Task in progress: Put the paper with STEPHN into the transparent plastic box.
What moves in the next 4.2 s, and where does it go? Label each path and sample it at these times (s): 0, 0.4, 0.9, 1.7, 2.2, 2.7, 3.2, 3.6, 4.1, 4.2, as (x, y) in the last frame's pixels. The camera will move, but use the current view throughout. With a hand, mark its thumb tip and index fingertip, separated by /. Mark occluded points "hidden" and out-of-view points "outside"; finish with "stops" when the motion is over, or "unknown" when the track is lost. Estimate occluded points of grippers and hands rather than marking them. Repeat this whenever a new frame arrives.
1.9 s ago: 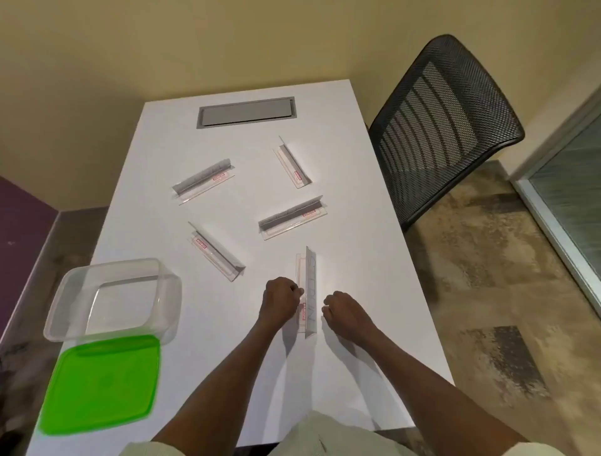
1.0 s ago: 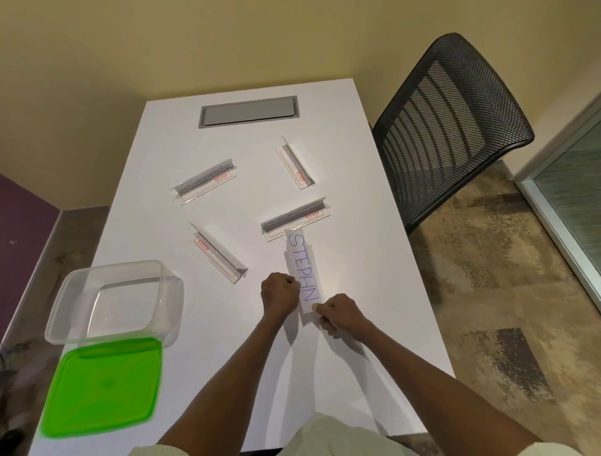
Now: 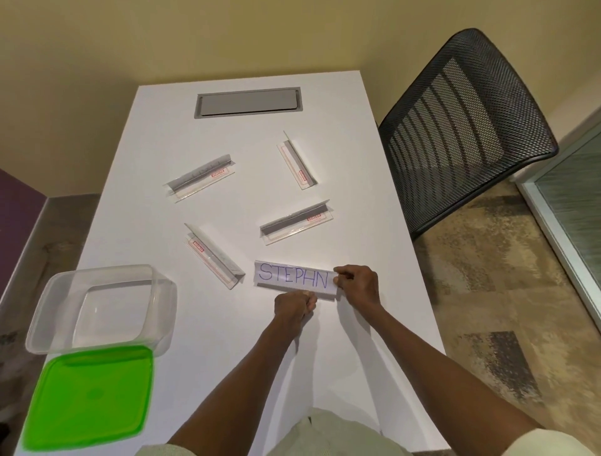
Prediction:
STEPHN name card: (296, 277) (301, 281) (300, 281) (296, 281) (298, 281) (299, 279) (281, 254) (246, 250) (178, 260) (166, 264)
left hand: (307, 306)/(313, 301) (283, 303)/(285, 301) (251, 286)/(255, 289) (253, 281)/(258, 277) (258, 276)/(265, 270) (251, 270)/(261, 265) (223, 251)/(236, 244) (182, 259)/(192, 243) (89, 277)/(115, 266) (73, 284)/(100, 272)
right hand: (338, 281)/(337, 271) (346, 284)/(339, 277) (350, 297)/(350, 291) (342, 294)/(337, 276) (341, 288)/(337, 274) (339, 281)/(334, 268) (323, 257)/(315, 246) (286, 256)/(280, 244) (207, 268)/(206, 252) (193, 272)/(194, 255)

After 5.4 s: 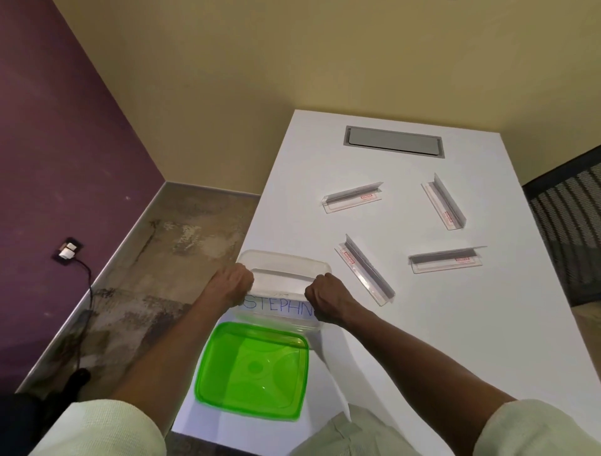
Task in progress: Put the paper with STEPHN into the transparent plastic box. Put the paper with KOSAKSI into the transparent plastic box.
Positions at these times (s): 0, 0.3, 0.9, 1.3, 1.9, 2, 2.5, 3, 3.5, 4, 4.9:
STEPHN name card: (278, 304) (279, 307) (274, 310) (275, 310) (298, 310) stops
KOSAKSI name card: (365, 270) (365, 270) (365, 270) (365, 270) (365, 270) (365, 270) (365, 270) (365, 270) (371, 272) (368, 274) (413, 285)
left hand: (238, 297)/(243, 287) (240, 286)/(245, 290) (239, 287)/(245, 287) (240, 288)/(248, 287) (295, 262)/(292, 263) (304, 260)/(305, 262) (339, 246)/(340, 250) (344, 228)/(342, 234) (353, 227)/(343, 235) (348, 237)/(341, 236) (374, 269)/(370, 267)
right hand: (323, 299)/(322, 299) (326, 309)/(324, 311) (305, 295)/(306, 301) (306, 297)/(308, 304) (351, 289)/(359, 295) (368, 292)/(376, 298) (416, 287)/(419, 292) (418, 298)/(416, 302) (407, 297)/(406, 294) (399, 298)/(399, 301) (456, 306)/(454, 311)

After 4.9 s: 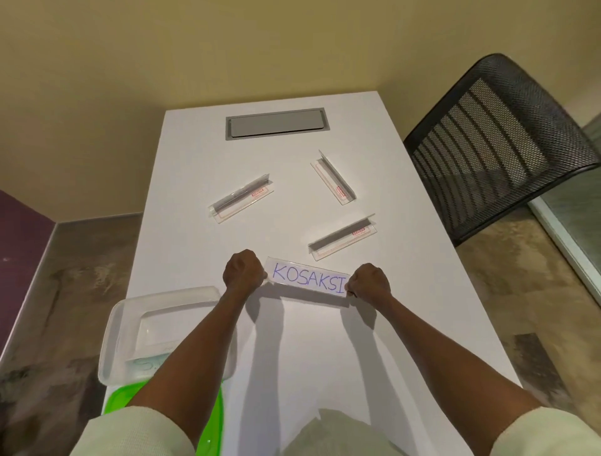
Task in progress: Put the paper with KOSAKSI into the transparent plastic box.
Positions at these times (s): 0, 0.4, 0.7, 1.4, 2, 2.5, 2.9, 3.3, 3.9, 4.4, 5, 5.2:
KOSAKSI name card: (308, 278) (319, 287) (321, 289) (322, 291) (320, 290) (320, 290) (318, 290) (313, 282) (283, 277) (207, 294) (155, 316) (158, 322)
left hand: (264, 276)/(261, 275) (271, 290)/(275, 294) (273, 298)/(277, 300) (264, 292)/(268, 280) (280, 300)/(282, 276) (281, 284)/(285, 281) (275, 282)/(283, 285) (262, 280)/(272, 275) (227, 281)/(240, 268) (143, 307)/(161, 289) (97, 326)/(106, 301) (109, 328)/(116, 306)
right hand: (350, 287)/(350, 292) (367, 289)/(367, 295) (368, 291)/(370, 298) (372, 287)/(368, 275) (371, 310)/(362, 286) (361, 289)/(353, 276) (359, 288)/(351, 280) (359, 283)/(351, 279) (333, 278)/(325, 266) (258, 291)/(253, 275) (207, 305)/(214, 302) (206, 308)/(205, 305)

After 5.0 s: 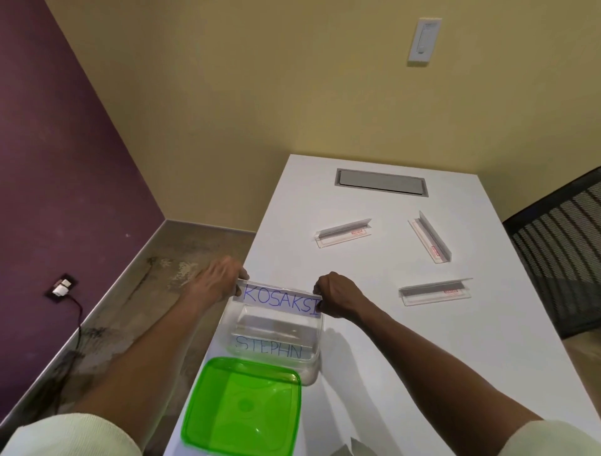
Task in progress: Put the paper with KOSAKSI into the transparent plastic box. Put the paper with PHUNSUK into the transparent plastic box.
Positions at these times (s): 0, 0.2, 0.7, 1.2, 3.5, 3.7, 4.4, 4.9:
KOSAKSI name card: (279, 299) (278, 306) (276, 312) (274, 316) stops
left hand: (236, 291)/(244, 275) (239, 298)/(246, 283) (237, 294)/(241, 299) (245, 293)/(249, 299) (396, 287)/(396, 295) (398, 283)/(405, 290) (401, 282)/(404, 281) (408, 289)/(405, 286)
right hand: (322, 304)/(330, 302) (318, 306)/(323, 302) (327, 324)/(320, 321) (306, 304)/(303, 318) (500, 347)/(506, 340) (503, 320)/(503, 323) (488, 274)/(493, 282) (477, 280)/(477, 281)

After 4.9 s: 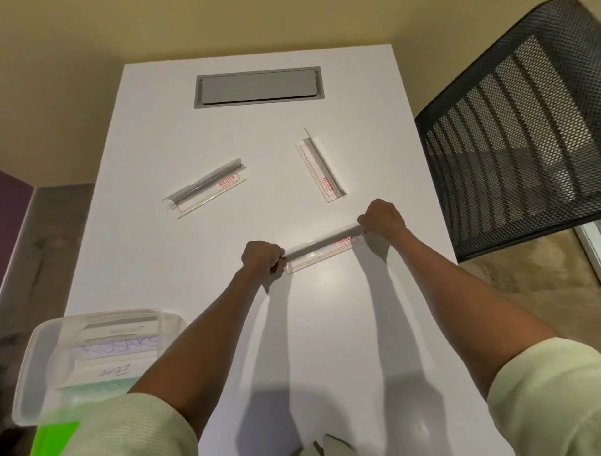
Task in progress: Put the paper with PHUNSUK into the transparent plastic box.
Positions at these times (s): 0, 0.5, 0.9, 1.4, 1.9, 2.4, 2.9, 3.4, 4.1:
PHUNSUK name card: (322, 248) (315, 233) (311, 243) (307, 251) (308, 252) (307, 251) (307, 251) (308, 252) (300, 257)
left hand: (285, 256)/(280, 254) (267, 256)/(270, 252) (261, 252)/(267, 251) (256, 262)/(260, 267) (253, 257)/(260, 246) (261, 255)/(265, 234) (262, 246)/(267, 233) (259, 245)/(266, 236) (230, 250)/(252, 247)
right hand: (369, 221)/(369, 222) (365, 228)/(366, 230) (359, 252)/(360, 248) (356, 260)/(360, 263) (367, 253)/(367, 253) (359, 252)/(355, 238) (354, 255)/(349, 240) (352, 252)/(347, 238) (351, 261)/(346, 246)

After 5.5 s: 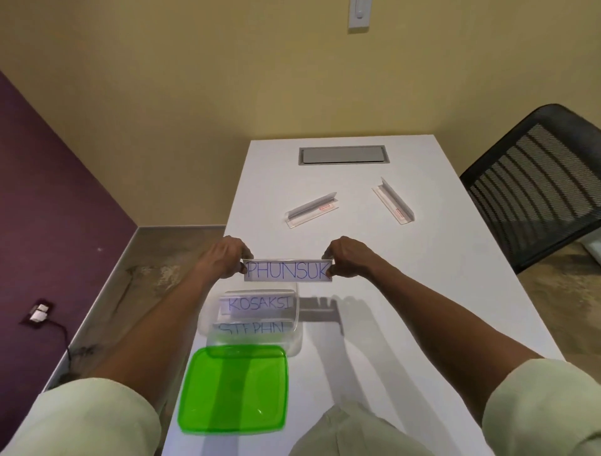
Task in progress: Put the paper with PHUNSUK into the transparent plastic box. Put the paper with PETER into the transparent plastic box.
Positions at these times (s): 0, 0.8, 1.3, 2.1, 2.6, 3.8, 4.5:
PHUNSUK name card: (287, 270) (244, 295) (241, 315) (238, 318) (239, 317) (279, 307) (279, 307)
left hand: (242, 271)/(249, 261) (208, 303)/(213, 288) (207, 315)/(213, 305) (207, 314)/(212, 313) (210, 318)/(213, 318) (297, 270)/(299, 273) (339, 249)/(341, 254)
right hand: (331, 272)/(328, 263) (290, 293)/(293, 287) (286, 305)/(285, 296) (274, 300)/(277, 307) (272, 303)/(277, 311) (372, 271)/(379, 276) (417, 257)/(422, 261)

